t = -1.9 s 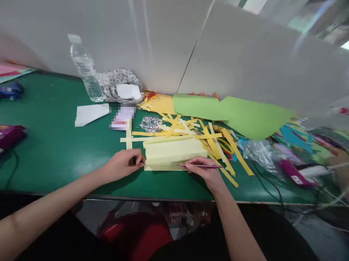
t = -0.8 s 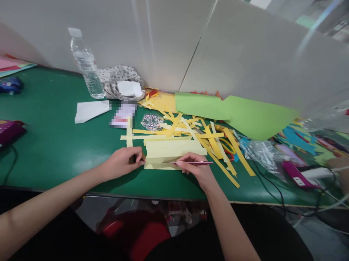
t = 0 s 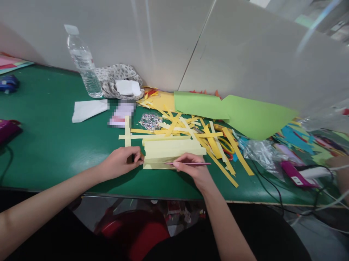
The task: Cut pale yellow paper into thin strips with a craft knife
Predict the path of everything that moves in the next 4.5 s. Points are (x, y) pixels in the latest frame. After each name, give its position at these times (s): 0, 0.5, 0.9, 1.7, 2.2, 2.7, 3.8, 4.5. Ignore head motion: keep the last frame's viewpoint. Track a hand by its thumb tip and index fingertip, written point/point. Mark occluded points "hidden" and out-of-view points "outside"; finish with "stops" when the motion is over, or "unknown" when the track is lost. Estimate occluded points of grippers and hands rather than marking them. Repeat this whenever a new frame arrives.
pink craft knife: (188, 164) (171, 163) (184, 162) (172, 165) (171, 165) (172, 165) (170, 164) (176, 164)
right hand: (174, 162)/(176, 163) (158, 162)/(159, 164) (170, 161)/(171, 163) (157, 163)/(159, 165) (157, 163)/(158, 166) (158, 163)/(160, 166) (158, 162)/(158, 165) (162, 161)/(164, 165)

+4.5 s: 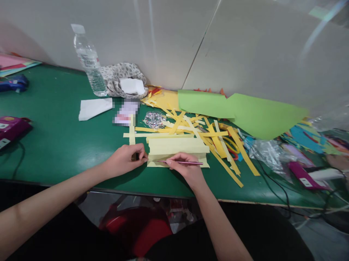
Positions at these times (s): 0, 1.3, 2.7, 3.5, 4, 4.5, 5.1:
pink craft knife: (180, 162) (178, 168) (174, 170) (175, 170) (176, 169) (177, 171) (179, 171)
right hand: (167, 160)/(168, 163) (165, 166)/(166, 167) (163, 168)/(162, 168) (164, 168)/(163, 168) (165, 169)/(164, 169) stops

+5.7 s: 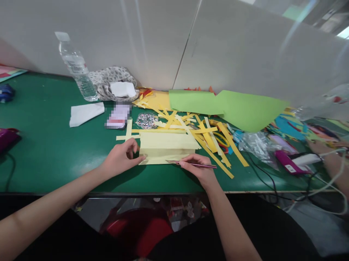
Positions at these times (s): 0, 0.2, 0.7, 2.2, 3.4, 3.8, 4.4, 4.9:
pink craft knife: (191, 165) (190, 167) (193, 169) (178, 167) (201, 164) (212, 164) (206, 166) (175, 166)
creased pale yellow paper sheet: (168, 148) (168, 151) (168, 151) (161, 152) stops
left hand: (144, 157)/(133, 153) (145, 157)/(131, 156) (147, 159)/(142, 150) (143, 163)/(149, 152) stops
right hand: (179, 162)/(181, 163) (178, 165)/(178, 166) (179, 167)/(179, 167) (166, 166)/(165, 166) (187, 163)/(188, 164) (198, 162)/(198, 162) (189, 165)/(190, 164) (164, 165)/(164, 165)

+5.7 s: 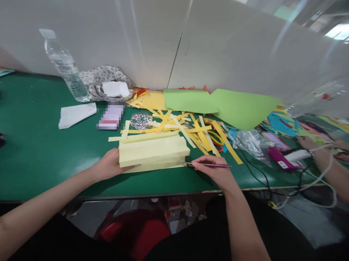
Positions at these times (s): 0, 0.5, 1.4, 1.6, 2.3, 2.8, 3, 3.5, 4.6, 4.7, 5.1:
pink craft knife: (207, 165) (196, 168) (190, 164) (196, 163) (219, 165) (180, 165) (193, 165) (220, 165) (168, 182) (177, 176) (198, 145)
creased pale yellow paper sheet: (153, 152) (153, 152) (154, 153) (153, 152) (153, 152) (153, 152) (154, 153) (152, 150) (149, 144) (150, 144) (150, 147)
thin pale yellow paper strip: hidden hidden hidden hidden hidden hidden hidden (156, 167) (156, 166) (166, 161) (187, 139)
left hand: (138, 165)/(142, 153) (138, 165)/(142, 154) (138, 165)/(143, 154) (138, 165)/(142, 154) (138, 165)/(143, 153) (137, 165)/(141, 155) (137, 165)/(142, 155) (138, 165)/(143, 153) (138, 151)/(137, 162) (137, 150)/(136, 163) (138, 151)/(132, 158)
right hand: (192, 163)/(193, 163) (181, 166)/(181, 166) (178, 163)/(179, 164) (184, 162)/(186, 163) (203, 161)/(204, 162) (169, 164)/(169, 166) (181, 163)/(182, 164) (203, 163)/(205, 163) (155, 184)/(153, 173) (164, 178)/(163, 165) (185, 149)/(188, 141)

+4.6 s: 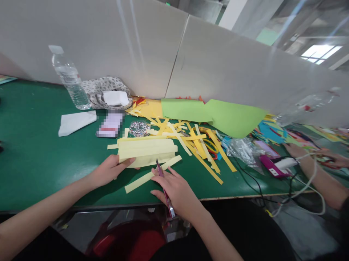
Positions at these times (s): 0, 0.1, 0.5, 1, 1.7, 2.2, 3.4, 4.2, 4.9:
pink craft knife: (165, 189) (174, 183) (193, 153) (154, 171) (161, 166) (162, 164) (196, 152) (186, 165) (180, 160)
creased pale yellow paper sheet: (147, 152) (148, 152) (148, 155) (148, 155) (153, 153) (153, 151) (154, 149) (154, 147) (154, 142)
thin pale yellow paper strip: (153, 174) (164, 169) (184, 147) (186, 149) (186, 149) (186, 149) hidden hidden (178, 150)
left hand: (136, 159)/(135, 170) (135, 158)/(134, 170) (136, 159)/(130, 165) (136, 159)/(133, 168) (138, 165)/(133, 168) (136, 164)/(135, 159) (133, 161)/(130, 161) (133, 162)/(129, 162) (134, 160)/(126, 156)
right hand: (153, 191)/(150, 181) (161, 185)/(160, 173) (181, 156)/(184, 149) (150, 172)/(148, 176) (158, 164)/(154, 167) (158, 163)/(156, 166) (180, 154)/(193, 150) (175, 156)/(178, 160) (175, 158)/(177, 163)

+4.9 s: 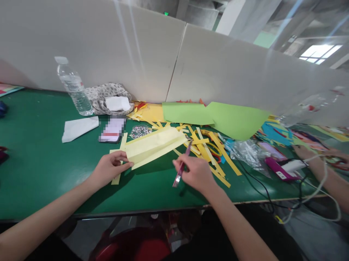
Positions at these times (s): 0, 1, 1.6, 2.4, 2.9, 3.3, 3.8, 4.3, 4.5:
pink craft knife: (182, 165) hidden (167, 170) (161, 167) (165, 167) (181, 165) (166, 166) (160, 167) (160, 167)
creased pale yellow paper sheet: (155, 146) (157, 150) (160, 159) stops
thin pale yellow paper strip: (179, 154) hidden (192, 145) stops
left hand: (136, 165)/(128, 161) (135, 169)/(128, 163) (133, 171)/(124, 171) (133, 171)/(126, 169) (133, 172)/(124, 170) (133, 171)/(125, 170) (133, 172)/(128, 169) (131, 172)/(126, 169) (130, 172)/(124, 170)

